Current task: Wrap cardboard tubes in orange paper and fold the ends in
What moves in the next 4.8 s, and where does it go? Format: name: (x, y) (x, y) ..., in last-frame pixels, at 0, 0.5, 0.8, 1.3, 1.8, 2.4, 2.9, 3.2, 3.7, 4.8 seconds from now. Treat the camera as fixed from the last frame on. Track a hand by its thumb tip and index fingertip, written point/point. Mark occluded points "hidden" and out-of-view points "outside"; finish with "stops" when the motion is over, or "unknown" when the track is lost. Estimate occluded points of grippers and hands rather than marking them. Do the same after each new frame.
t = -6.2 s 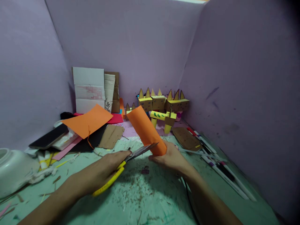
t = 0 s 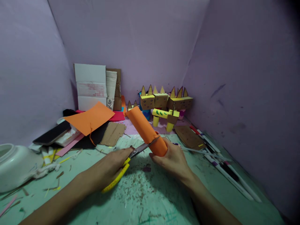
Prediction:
scissors with red and yellow handles: hidden (127, 161) (124, 156) (117, 147) (119, 147) (115, 148) (110, 148) stops
orange paper-wrapped cardboard tube: (148, 133) (148, 132) (156, 145) (157, 153) (141, 195) (149, 188) (147, 167) (147, 170) (143, 171) (143, 179)
right hand: (153, 154)/(154, 144) (153, 155)/(154, 144) (151, 156)/(152, 146) (145, 172)/(149, 145) (160, 164)/(157, 161) (148, 201)/(140, 178) (141, 195)/(147, 157) (145, 201)/(149, 157) (154, 176)/(150, 175) (152, 181)/(146, 173)

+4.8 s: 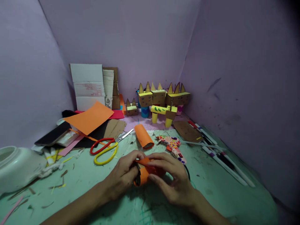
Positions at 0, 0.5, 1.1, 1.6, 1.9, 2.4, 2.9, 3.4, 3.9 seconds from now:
orange paper-wrapped cardboard tube: (144, 172) (146, 173) (146, 171) (144, 173) (143, 174) (141, 176) (144, 170) (142, 169) (146, 166)
left hand: (138, 168)/(146, 163) (134, 171)/(143, 165) (137, 168)/(145, 158) (137, 168)/(144, 158) (136, 171)/(144, 161) (136, 172)/(144, 167) (145, 170)/(145, 158) (142, 172)/(144, 159) (143, 167)/(145, 156)
right hand: (153, 173)/(147, 166) (158, 168)/(155, 177) (153, 166)/(147, 164) (146, 178)/(140, 169) (147, 174)/(145, 176) (148, 175)/(145, 178) (149, 166)/(145, 167) (149, 169)/(143, 172) (144, 175)/(142, 155)

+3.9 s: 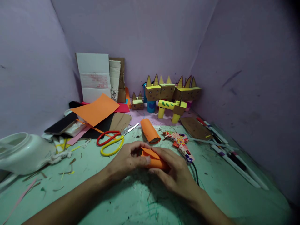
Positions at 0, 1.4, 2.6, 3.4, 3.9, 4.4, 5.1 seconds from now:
colorful patterned hot glue gun: (180, 141) (192, 137) (171, 156) (171, 155) (173, 156) (186, 130) (177, 137)
left hand: (151, 161)/(152, 150) (145, 152)/(142, 144) (145, 157)/(149, 149) (143, 158)/(146, 148) (145, 157)/(148, 148) (151, 159)/(145, 144) (155, 167)/(149, 147)
right hand: (151, 169)/(149, 149) (187, 154)/(181, 150) (170, 171)/(163, 157) (170, 168)/(163, 157) (174, 172)/(168, 164) (181, 141)/(183, 144) (181, 136)/(183, 136)

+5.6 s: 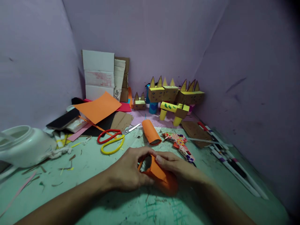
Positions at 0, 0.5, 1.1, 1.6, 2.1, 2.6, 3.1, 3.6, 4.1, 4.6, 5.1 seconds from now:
orange paper-wrapped cardboard tube: (160, 174) (159, 178) (158, 181) (156, 179) (157, 166) (157, 152) (162, 152) (172, 150) (200, 134) (173, 150) (168, 150)
shorter orange paper-wrapped cardboard tube: (151, 132) (151, 132) (151, 132) (151, 132) (151, 132) (151, 132) (151, 132) (151, 132) (152, 135) (150, 146) (151, 148)
left hand: (158, 183)/(162, 162) (155, 186)/(172, 157) (149, 181)/(166, 158) (152, 162)/(154, 154) (146, 142)/(148, 142) (158, 167)/(155, 153) (150, 170)/(154, 151) (136, 146)/(143, 137) (159, 125)/(145, 117) (159, 154)/(152, 138) (160, 160)/(158, 144)
right hand: (155, 158)/(143, 160) (154, 173)/(138, 156) (154, 176)/(137, 159) (147, 175)/(139, 154) (157, 172)/(148, 155) (161, 167)/(154, 142) (152, 160)/(155, 139) (163, 154)/(167, 142) (189, 133)/(191, 129) (167, 156)/(167, 146) (161, 157)/(163, 148)

